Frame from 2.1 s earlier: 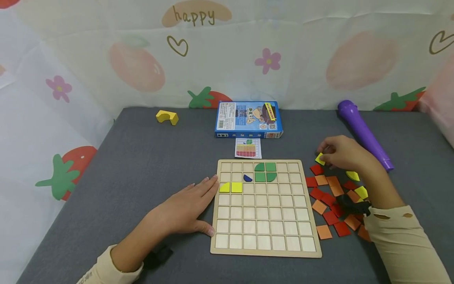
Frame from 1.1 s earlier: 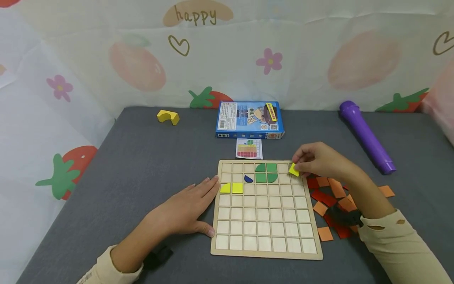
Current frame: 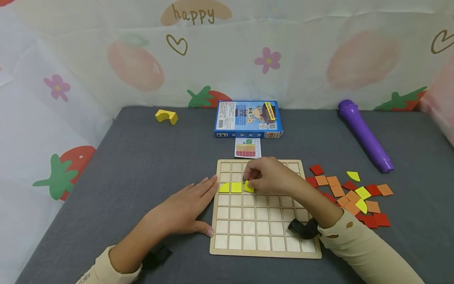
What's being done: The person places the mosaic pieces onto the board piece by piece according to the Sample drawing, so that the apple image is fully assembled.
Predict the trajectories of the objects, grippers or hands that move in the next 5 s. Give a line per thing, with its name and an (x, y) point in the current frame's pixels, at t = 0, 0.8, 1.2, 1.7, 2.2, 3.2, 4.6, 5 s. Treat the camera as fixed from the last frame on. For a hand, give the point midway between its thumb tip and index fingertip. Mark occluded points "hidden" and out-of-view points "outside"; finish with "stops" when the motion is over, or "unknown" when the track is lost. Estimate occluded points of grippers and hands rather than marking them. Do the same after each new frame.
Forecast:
yellow quarter-circle tile: (353, 176) (353, 176) (353, 175) (353, 174) (355, 173) (333, 174) (273, 184) (261, 186)
right hand: (244, 181) (271, 175) (322, 167) (338, 170) (340, 171) (322, 171) (271, 177) (260, 179)

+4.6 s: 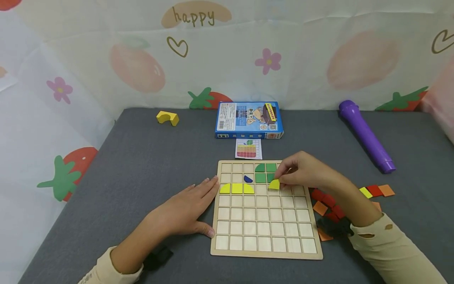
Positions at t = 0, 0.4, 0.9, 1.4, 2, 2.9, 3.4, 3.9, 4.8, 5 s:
yellow quarter-circle tile: (274, 185) (262, 187) (260, 190) (257, 189) (262, 190) stops
yellow square tile: (366, 192) (366, 192) (366, 192) (366, 192) (366, 192) (362, 189) (360, 186) (347, 186) (305, 185) (296, 185)
right hand: (271, 177) (261, 180) (258, 182) (254, 187) (260, 187) (347, 189) (345, 189) (333, 187) (295, 187) (286, 187)

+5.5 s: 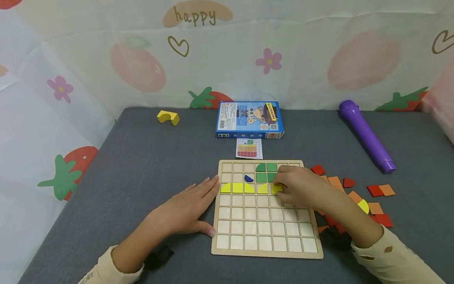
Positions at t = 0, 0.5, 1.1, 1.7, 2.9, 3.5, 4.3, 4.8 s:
yellow quarter-circle tile: (364, 206) (364, 206) (363, 206) (364, 202) (336, 191) (335, 190) (345, 191) (341, 185)
right hand: (271, 188) (275, 188) (345, 199) (350, 202) (340, 184) (324, 188) (328, 193) (327, 182)

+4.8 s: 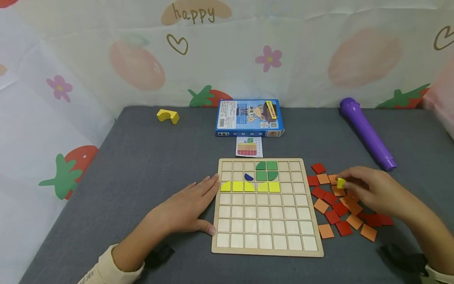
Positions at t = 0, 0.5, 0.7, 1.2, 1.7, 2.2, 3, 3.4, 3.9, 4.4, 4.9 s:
yellow quarter-circle tile: (341, 183) (313, 183) (302, 184) (287, 186) stops
orange square tile: (354, 207) (354, 207) (354, 207) (354, 207) (353, 207) (353, 206) (344, 198) (324, 201) (290, 199) (264, 197) (238, 194)
right hand: (327, 181) (308, 181) (297, 182) (282, 183) (290, 181) (339, 203) (338, 192) (319, 194) (287, 192) (263, 190) (240, 187)

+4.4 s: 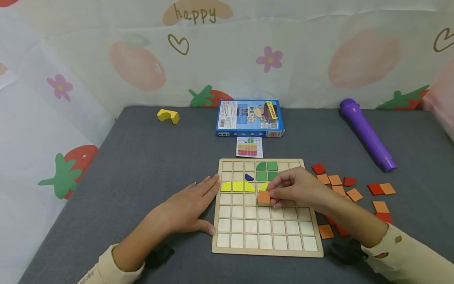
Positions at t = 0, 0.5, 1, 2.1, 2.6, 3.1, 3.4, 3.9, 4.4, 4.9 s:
orange square tile: (264, 197) (239, 194) (226, 198) stops
orange square tile: (387, 189) (387, 189) (387, 189) (387, 189) (388, 187) (388, 186) (386, 184) (376, 181) (356, 183) (333, 186)
right hand: (263, 190) (240, 187) (229, 191) (281, 189) unknown

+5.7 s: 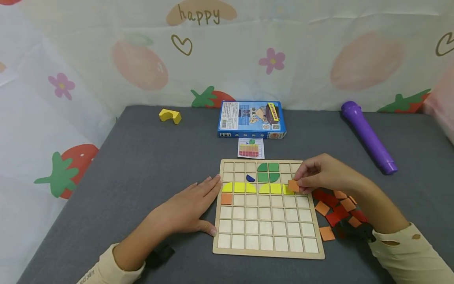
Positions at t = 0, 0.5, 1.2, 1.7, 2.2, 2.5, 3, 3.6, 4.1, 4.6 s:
orange square tile: (294, 185) (275, 187) (249, 193) (239, 200) stops
orange square tile: (369, 236) (369, 236) (369, 236) (369, 236) (369, 236) (369, 236) (369, 236) (368, 234) (369, 237) (359, 240)
right hand: (289, 179) (272, 180) (248, 188) (238, 194) (264, 190) (302, 199) (346, 223) (353, 227) (354, 230) (347, 229)

